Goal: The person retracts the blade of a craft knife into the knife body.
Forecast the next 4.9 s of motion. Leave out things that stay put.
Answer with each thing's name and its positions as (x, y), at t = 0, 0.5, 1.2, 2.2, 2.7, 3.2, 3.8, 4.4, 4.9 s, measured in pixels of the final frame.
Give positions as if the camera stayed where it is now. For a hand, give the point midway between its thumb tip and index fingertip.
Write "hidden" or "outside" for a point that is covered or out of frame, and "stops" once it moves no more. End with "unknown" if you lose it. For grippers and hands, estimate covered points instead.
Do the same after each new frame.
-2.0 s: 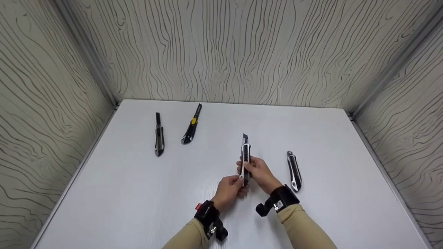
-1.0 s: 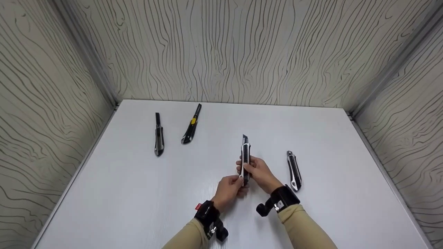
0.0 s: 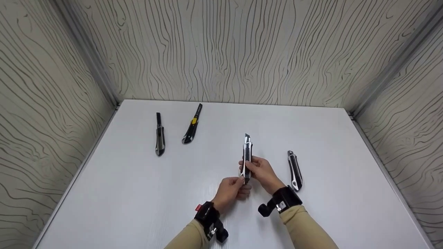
silver and black craft knife: (248, 158) (247, 159) (247, 160) (247, 160) (245, 161) (245, 161) (248, 163) (261, 166) (276, 168)
left hand: (252, 186) (252, 187) (251, 187) (251, 187) (250, 187) (251, 188) (254, 190) (265, 194) (279, 195)
right hand: (249, 166) (248, 169) (249, 169) (248, 170) (247, 170) (247, 172) (251, 172) (263, 176) (278, 177)

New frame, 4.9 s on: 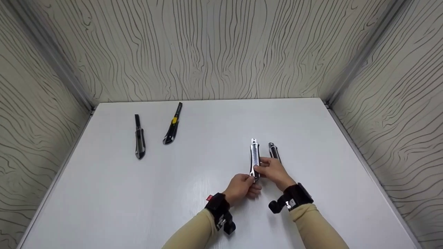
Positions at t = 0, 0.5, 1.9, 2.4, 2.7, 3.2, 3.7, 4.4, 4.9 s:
left hand: (262, 187) (261, 187) (246, 180) (232, 174) (212, 166) (178, 154) (172, 149) (177, 145) (177, 145)
right hand: (261, 169) (264, 171) (267, 173) (262, 164) (246, 163) (222, 165) (220, 165) (222, 162) (224, 164)

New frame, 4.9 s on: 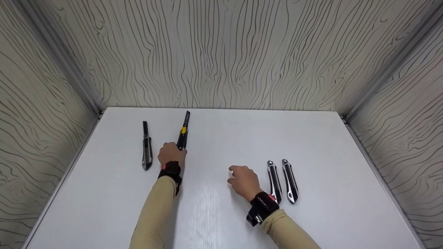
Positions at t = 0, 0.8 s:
black craft knife with yellow slider: (183, 134) (199, 136)
left hand: (186, 157) (200, 161)

